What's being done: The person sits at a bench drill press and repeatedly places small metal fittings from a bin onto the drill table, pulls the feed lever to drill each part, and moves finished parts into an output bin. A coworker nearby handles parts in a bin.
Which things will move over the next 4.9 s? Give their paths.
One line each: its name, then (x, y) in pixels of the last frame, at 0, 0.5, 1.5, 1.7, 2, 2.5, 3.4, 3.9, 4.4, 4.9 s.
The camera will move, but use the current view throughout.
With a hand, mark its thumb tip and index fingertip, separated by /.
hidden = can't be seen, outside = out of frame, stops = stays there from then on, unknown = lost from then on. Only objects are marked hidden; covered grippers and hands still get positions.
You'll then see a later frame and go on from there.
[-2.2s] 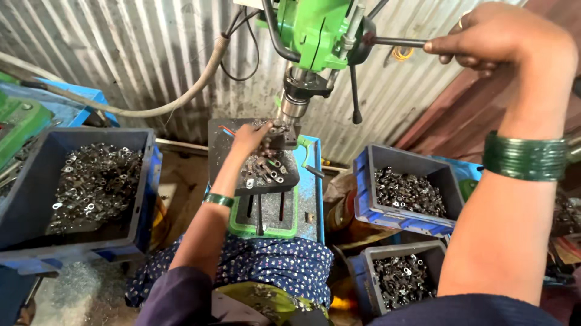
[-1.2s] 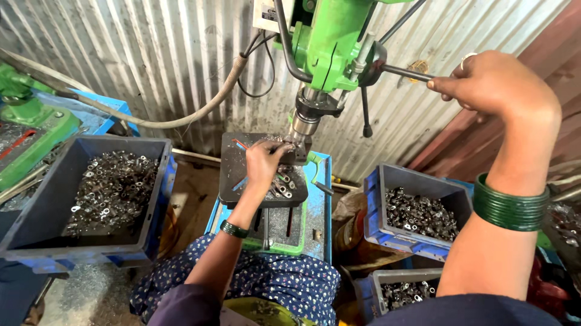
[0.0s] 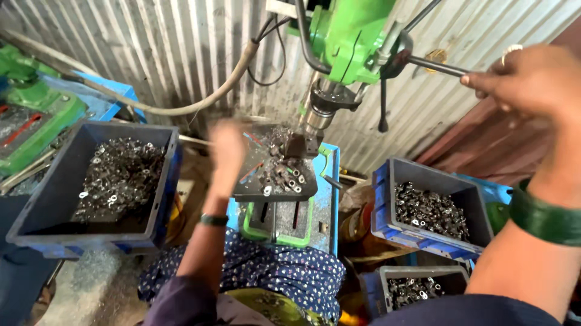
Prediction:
drill press feed lever: (438, 66) (447, 66) (425, 81) (420, 86) (406, 107) (397, 118) (418, 100) (395, 114) (423, 81) (426, 66)
left hand: (241, 132)/(249, 122) (277, 157)/(278, 151) (290, 137)/(289, 135) (296, 144)/(292, 137) (295, 144)/(289, 135) (291, 148)/(291, 140) (283, 149)/(295, 132) (285, 145)/(292, 135) (290, 141)/(288, 134) (290, 135)/(287, 146)
right hand: (468, 87)/(497, 102) (476, 77)/(495, 93) (442, 96)/(476, 104) (443, 112)/(465, 118) (413, 131)/(435, 154) (400, 148)/(410, 161) (428, 121)/(448, 139) (397, 141)/(408, 159) (435, 99)/(468, 118) (452, 82)/(480, 95)

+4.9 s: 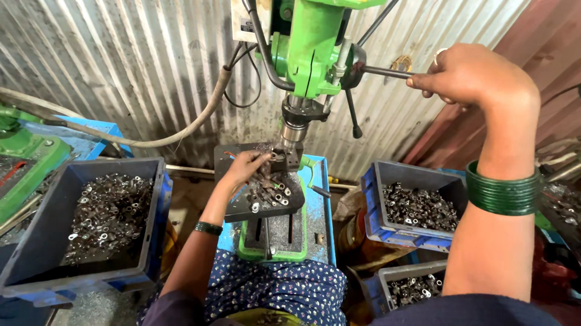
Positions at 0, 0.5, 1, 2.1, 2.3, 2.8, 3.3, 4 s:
drill press feed lever: (387, 72) (384, 74) (386, 74) (385, 93) (373, 120) (375, 117) (396, 89) (384, 108)
small metal ring fitting: (271, 156) (271, 156) (271, 154) (280, 152) (280, 157) (280, 156) (283, 154) (284, 153)
left hand: (274, 151)/(272, 163) (269, 155)/(268, 164) (275, 149)/(267, 153) (281, 150)/(275, 155) (278, 160)/(265, 154) (279, 157)/(266, 154) (283, 154)/(271, 151) (284, 152)/(271, 149)
right hand: (412, 84)/(440, 92) (409, 86)/(438, 97) (410, 87)/(440, 100) (398, 110)/(427, 123) (380, 142)/(395, 159) (385, 143)/(401, 158) (420, 107)/(451, 123) (396, 131)/(416, 147)

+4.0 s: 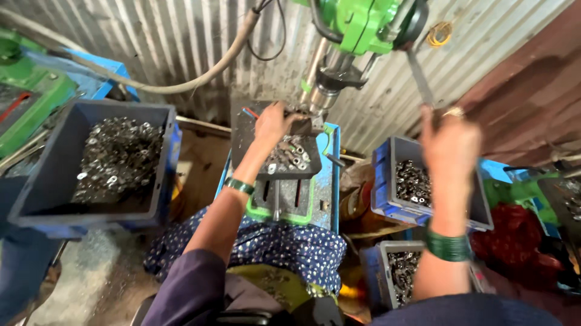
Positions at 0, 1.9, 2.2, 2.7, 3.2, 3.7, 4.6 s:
drill press feed lever: (420, 79) hidden (446, 44) (440, 47) (438, 58) (410, 89) (448, 25)
small metal ring fitting: hidden (280, 143) (302, 121) (301, 118) stops
left hand: (301, 115)/(288, 110) (293, 141)/(293, 127) (298, 122)/(299, 117) (303, 120)/(295, 112) (307, 116)/(306, 109) (303, 126)/(296, 119) (292, 127)/(296, 115)

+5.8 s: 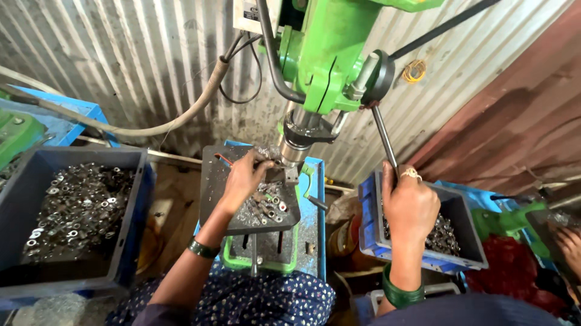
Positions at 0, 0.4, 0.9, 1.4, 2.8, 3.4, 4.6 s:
drill press feed lever: (384, 138) (385, 132) (419, 70) (416, 74) (413, 78) (413, 81) (389, 130)
small metal ring fitting: hidden hidden hidden hidden (266, 210) (287, 186) (281, 160)
left hand: (271, 163)/(263, 161) (273, 159)/(264, 155) (269, 158)/(260, 153) (232, 197)/(237, 186) (273, 219)/(271, 203) (300, 188)/(298, 178) (283, 165)/(279, 158)
right hand: (388, 163)/(402, 179) (391, 156)/(408, 173) (449, 79)/(469, 93) (441, 85)/(464, 99) (438, 96)/(462, 106) (440, 97)/(463, 111) (395, 155)/(412, 173)

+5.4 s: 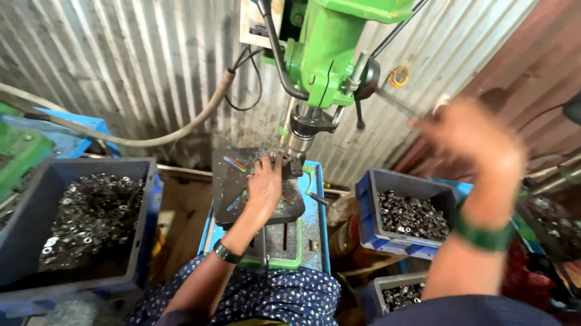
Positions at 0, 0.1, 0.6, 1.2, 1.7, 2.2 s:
drill press feed lever: (398, 104) (401, 78) (397, 84) (375, 132) (374, 135) (397, 78)
small metal ring fitting: (282, 158) (281, 159) (277, 161) (276, 161) (274, 165) (268, 160)
left hand: (275, 173)/(276, 154) (274, 171)/(276, 153) (274, 163)/(270, 167) (274, 162)/(264, 158) (272, 164)/(263, 160) (254, 158)/(244, 147)
right hand: (407, 117)/(428, 132) (422, 94)/(447, 107) (423, 94)/(445, 104) (381, 156)/(394, 173) (379, 160)/(392, 175) (420, 90)/(455, 96)

